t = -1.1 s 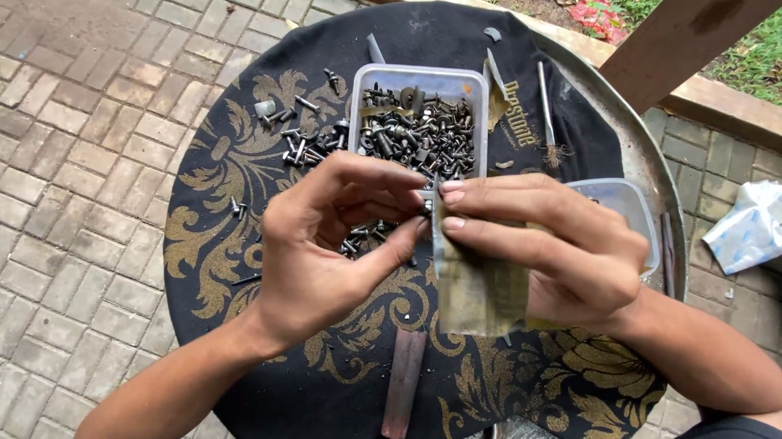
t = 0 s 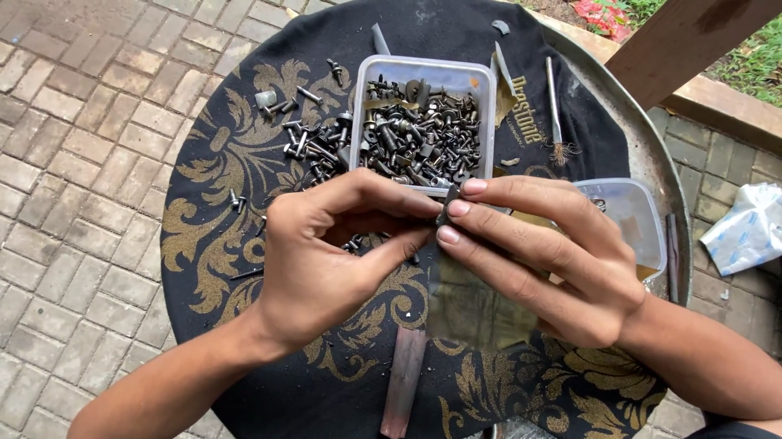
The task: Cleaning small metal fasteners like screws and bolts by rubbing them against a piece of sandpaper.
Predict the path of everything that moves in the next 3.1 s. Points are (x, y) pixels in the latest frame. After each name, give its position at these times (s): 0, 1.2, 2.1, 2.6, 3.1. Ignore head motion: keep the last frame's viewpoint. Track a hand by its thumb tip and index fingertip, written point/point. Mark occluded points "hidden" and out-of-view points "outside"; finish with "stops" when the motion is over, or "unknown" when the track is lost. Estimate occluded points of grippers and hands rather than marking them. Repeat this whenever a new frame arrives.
sheet of sandpaper: (479, 299) (480, 339) (468, 339) (474, 342) (474, 320)
small metal screw: (440, 219) (445, 236) (441, 235) stops
left hand: (436, 231)/(431, 208) (444, 248)/(424, 251) (439, 248)/(419, 250) (439, 248)/(413, 258) (437, 243)/(408, 259)
right hand: (477, 258)/(442, 227) (459, 300)/(442, 268) (447, 303)/(433, 276) (474, 311)/(441, 269) (477, 290)/(450, 244)

